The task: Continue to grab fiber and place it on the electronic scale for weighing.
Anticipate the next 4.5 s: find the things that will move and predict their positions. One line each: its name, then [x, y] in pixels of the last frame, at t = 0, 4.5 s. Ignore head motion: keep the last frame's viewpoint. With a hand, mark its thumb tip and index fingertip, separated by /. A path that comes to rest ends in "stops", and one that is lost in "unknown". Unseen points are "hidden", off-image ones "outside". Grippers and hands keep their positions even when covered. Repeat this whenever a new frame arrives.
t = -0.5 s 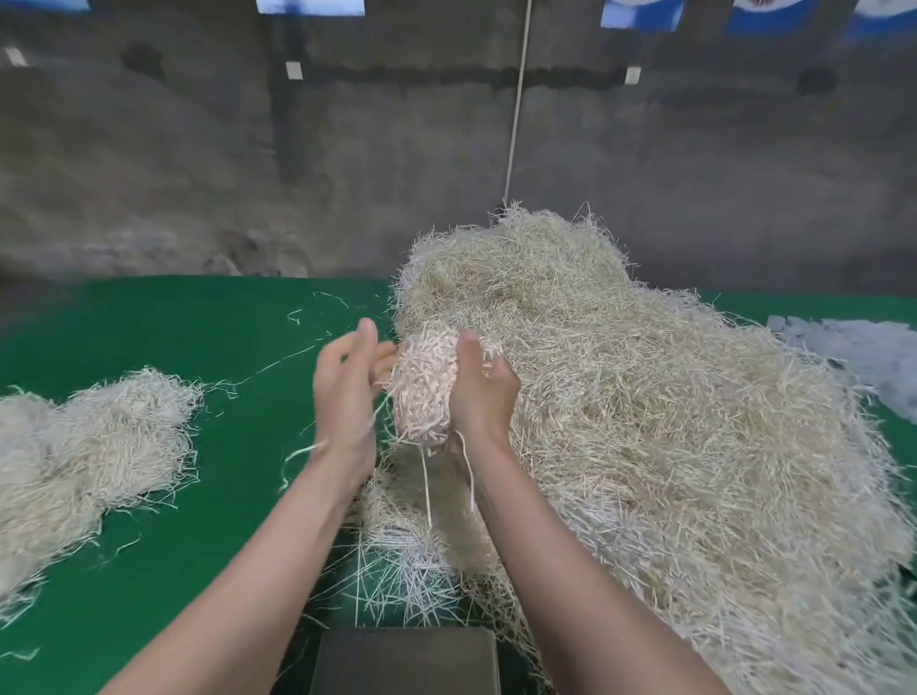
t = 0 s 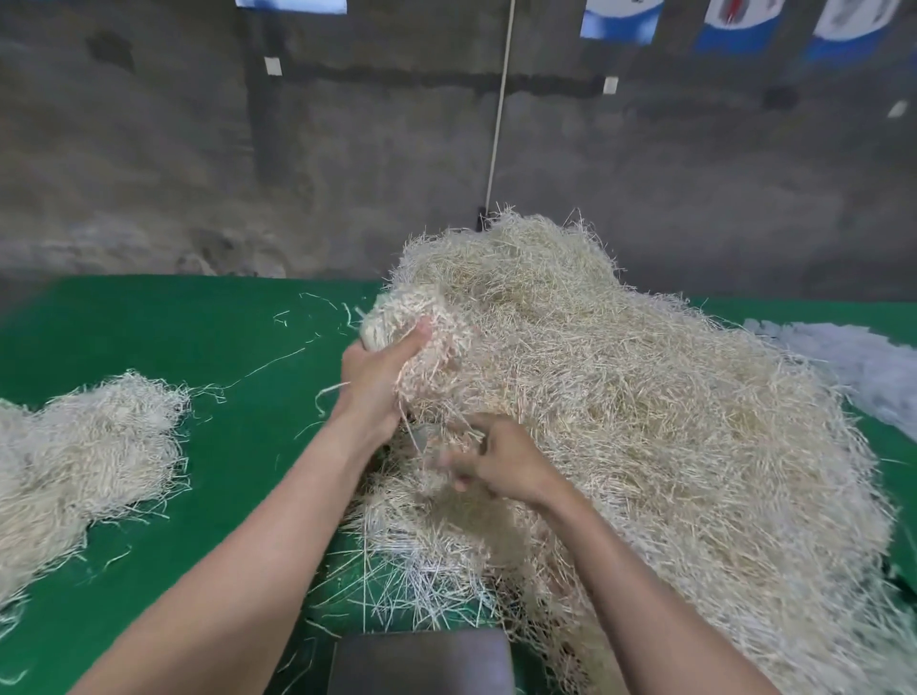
ball of pale straw fiber: [414, 341] [329, 528]
left hand: [443, 331]/[399, 323] [328, 514]/[322, 522]
right hand: [430, 453]/[447, 409] [339, 514]/[367, 474]

